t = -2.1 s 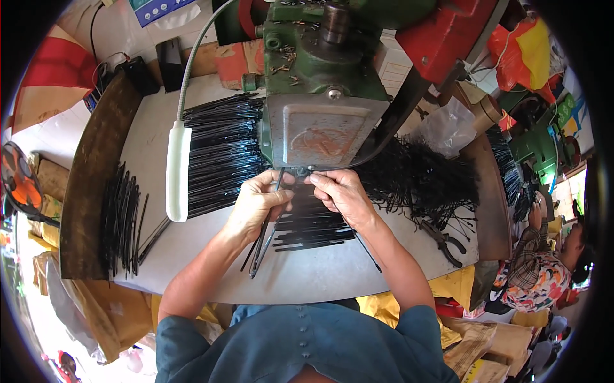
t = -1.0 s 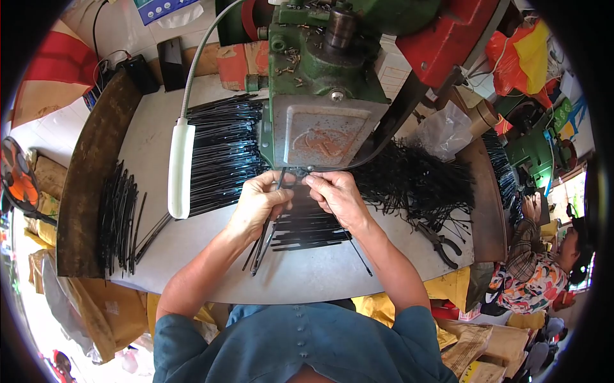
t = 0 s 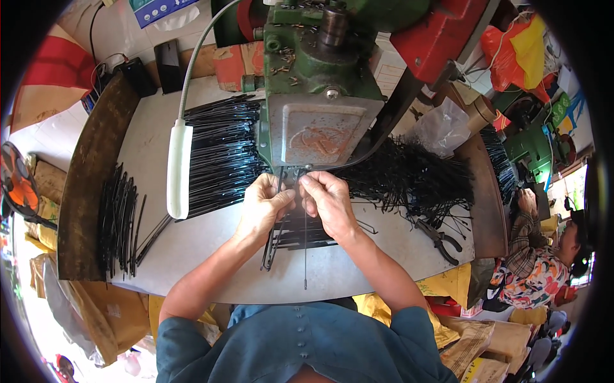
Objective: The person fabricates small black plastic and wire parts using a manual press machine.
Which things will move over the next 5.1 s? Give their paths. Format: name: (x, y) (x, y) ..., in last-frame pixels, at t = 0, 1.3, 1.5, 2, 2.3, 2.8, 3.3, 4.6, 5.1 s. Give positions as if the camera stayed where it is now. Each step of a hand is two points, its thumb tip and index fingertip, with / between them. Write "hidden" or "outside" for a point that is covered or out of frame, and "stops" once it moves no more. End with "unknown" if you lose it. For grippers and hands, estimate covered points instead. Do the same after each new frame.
black folding rib assembly: (272, 228) (272, 226) (265, 227) (149, 238) stops
thin black wire rod: (306, 235) (293, 231) (284, 234) hidden hidden hidden hidden hidden hidden
hooked black wire: (365, 227) (365, 227) (365, 227) (365, 227) (365, 227) (359, 221) (321, 185) (317, 176) (315, 179)
left hand: (293, 192)/(282, 190) (293, 189)/(280, 184) (282, 187)/(270, 182) (252, 216)/(255, 209) (292, 208)/(296, 200) (295, 207)/(296, 199) (275, 188)/(277, 180) (277, 183)/(282, 175) (281, 193)/(283, 181)
right hand: (304, 178)/(301, 184) (326, 177)/(322, 181) (374, 176)/(370, 177) (364, 197)/(362, 194) (370, 196)/(370, 195) (345, 199)/(344, 198) (316, 192)/(315, 196) (308, 180)/(310, 186) (305, 181)/(305, 186)

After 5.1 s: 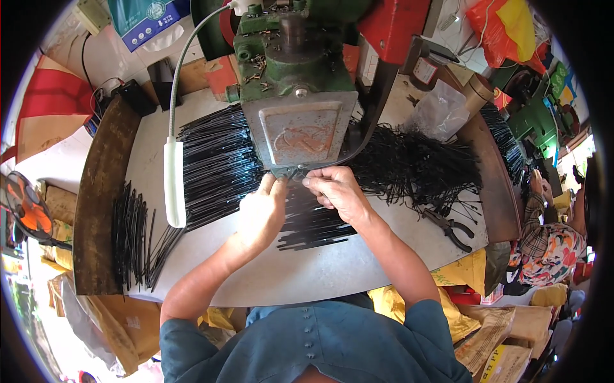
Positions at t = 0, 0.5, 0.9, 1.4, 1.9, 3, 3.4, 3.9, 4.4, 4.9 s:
black folding rib assembly: (168, 247) (156, 235) (165, 265) (181, 244) (211, 219) (256, 205) (248, 204) (285, 227) (303, 207) (308, 196)
short black channel strip: (291, 176) (313, 199) (344, 206) (343, 200) (378, 188) (344, 173) (346, 171) hidden hidden hidden
hooked black wire: (311, 177) (338, 200) (363, 217) (364, 211) hidden hidden hidden hidden hidden hidden
left hand: (283, 195)/(284, 183) (155, 245)/(146, 236) (163, 249)/(170, 238) (198, 259)/(200, 251) (217, 223)/(223, 214) (280, 186)/(282, 175) (270, 193)/(279, 172) (280, 224)/(283, 232) (281, 218)/(280, 225) (312, 220)/(311, 210)
right hand: (305, 180)/(307, 185) (322, 184)/(321, 192) (357, 194)/(356, 201) (361, 194)/(358, 201) (359, 195)/(357, 193) (327, 166)/(324, 165) (329, 167)/(326, 164) (280, 206)/(281, 207) (305, 190)/(298, 190) (336, 165)/(330, 165)

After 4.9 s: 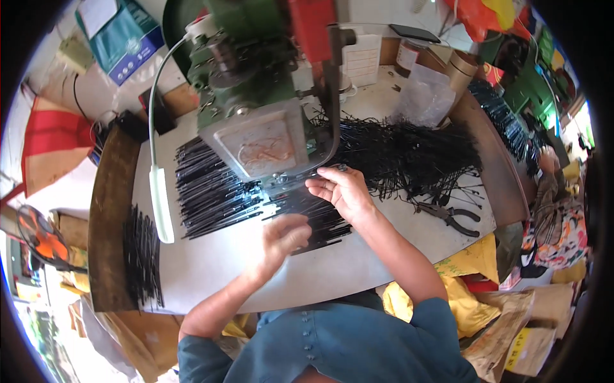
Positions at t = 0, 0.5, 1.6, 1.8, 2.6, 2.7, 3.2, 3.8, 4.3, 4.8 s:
black folding rib assembly: (293, 206) (277, 182) (278, 186) (265, 184) (266, 239) (269, 242) (260, 243) stops
thin black wire rod: hidden hidden hidden hidden hidden (332, 241) (328, 241) (343, 229) (340, 228) (338, 229)
left hand: (302, 228)/(301, 218) (265, 177)/(273, 184) (264, 184)/(271, 188) (258, 182)/(264, 187) (268, 200)/(266, 208) (269, 204)/(267, 209) (271, 209)/(272, 207) (279, 205)/(278, 202) stops
right hand: (323, 171)/(318, 171) (320, 164)/(312, 166) (318, 170)/(311, 172) (343, 177)/(341, 174) (295, 198)/(298, 195) (282, 197)/(286, 197) (284, 196)/(287, 197) (297, 185)/(296, 191) stops

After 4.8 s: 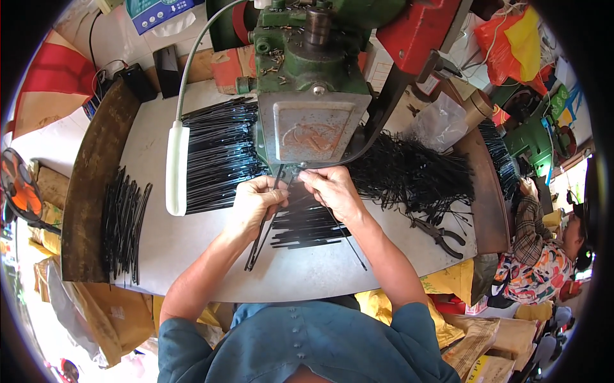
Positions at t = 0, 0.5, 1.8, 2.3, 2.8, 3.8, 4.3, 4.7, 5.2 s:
black folding rib assembly: (263, 224) (261, 223) (277, 224) (275, 227) (279, 224) (151, 230) stops
thin black wire rod: (340, 227) (324, 233) (298, 231) (291, 230) (288, 231) hidden hidden hidden hidden
hooked black wire: (362, 221) (362, 221) (362, 221) (362, 221) (362, 221) (352, 206) (347, 199) (312, 184) (310, 178)
left hand: (287, 192)/(284, 188) (286, 192)/(276, 192) (293, 182)/(281, 182) (292, 185)/(278, 180) (288, 183)/(277, 178) (229, 206)/(228, 202) (286, 201)/(283, 200) (278, 191)/(279, 184) (280, 183)/(281, 173)
right hand: (303, 174)/(303, 183) (305, 180)/(304, 186) (299, 173)/(296, 183) (343, 171)/(340, 176) (384, 178)/(381, 180) (380, 205)/(379, 199) (347, 190)/(347, 190) (309, 184)/(308, 187) (309, 180)/(308, 183)

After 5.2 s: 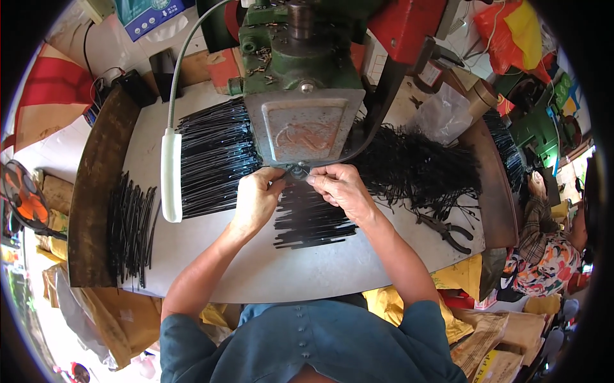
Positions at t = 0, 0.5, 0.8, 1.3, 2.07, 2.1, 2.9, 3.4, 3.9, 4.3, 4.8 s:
short black channel strip: (285, 173) (287, 172) (307, 189) (335, 179) (347, 172) (347, 172) (340, 179) hidden hidden hidden hidden
black folding rib assembly: hidden hidden hidden (216, 212) (263, 193) (263, 193) (263, 191) (295, 204) (301, 198) (303, 183) (291, 167)
left hand: (282, 182)/(282, 172) (283, 179)/(284, 169) (305, 213)/(304, 209) (244, 203)/(244, 199) (278, 185)/(279, 174) (278, 185)/(280, 174) (262, 197)/(262, 201) (291, 214)/(285, 223) (294, 225)/(292, 225) (291, 189)/(295, 198) (275, 163)/(282, 171)
right hand: (311, 178)/(310, 181) (307, 178)/(308, 183) (304, 176)/(302, 183) (338, 167)/(333, 174) (329, 165)/(325, 164) (329, 165)/(325, 164) (321, 187)/(325, 188) (311, 188)/(307, 189) (320, 190)/(314, 188) (339, 160)/(331, 157) (335, 157)/(327, 157)

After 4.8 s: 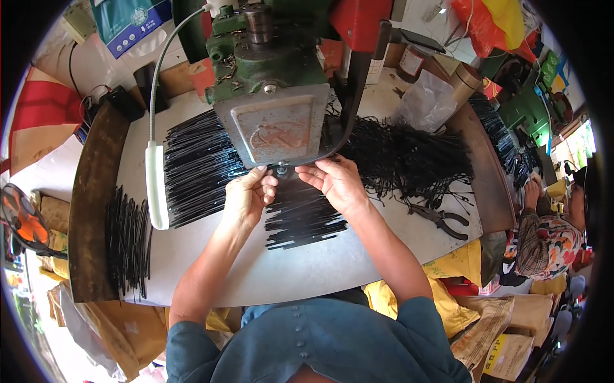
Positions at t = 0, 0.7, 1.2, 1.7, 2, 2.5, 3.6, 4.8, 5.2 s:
black folding rib assembly: (276, 169) (277, 168) (259, 170) (267, 212) (243, 213) (242, 226) (255, 226) stops
thin black wire rod: hidden hidden hidden (451, 193) (474, 183) (410, 218) (337, 221) (333, 224) (333, 224)
left hand: (261, 165)/(269, 173) (263, 166)/(272, 174) (253, 168)/(257, 176) (256, 175)/(257, 174) (254, 176)/(255, 174) (254, 185)/(254, 190) (273, 195)/(272, 191) stops
right hand: (319, 155)/(312, 156) (320, 157)/(316, 161) (437, 186)/(434, 183) (461, 198)/(460, 198) (495, 184)/(491, 185) (425, 162)/(421, 152) (291, 173)/(291, 179) stops

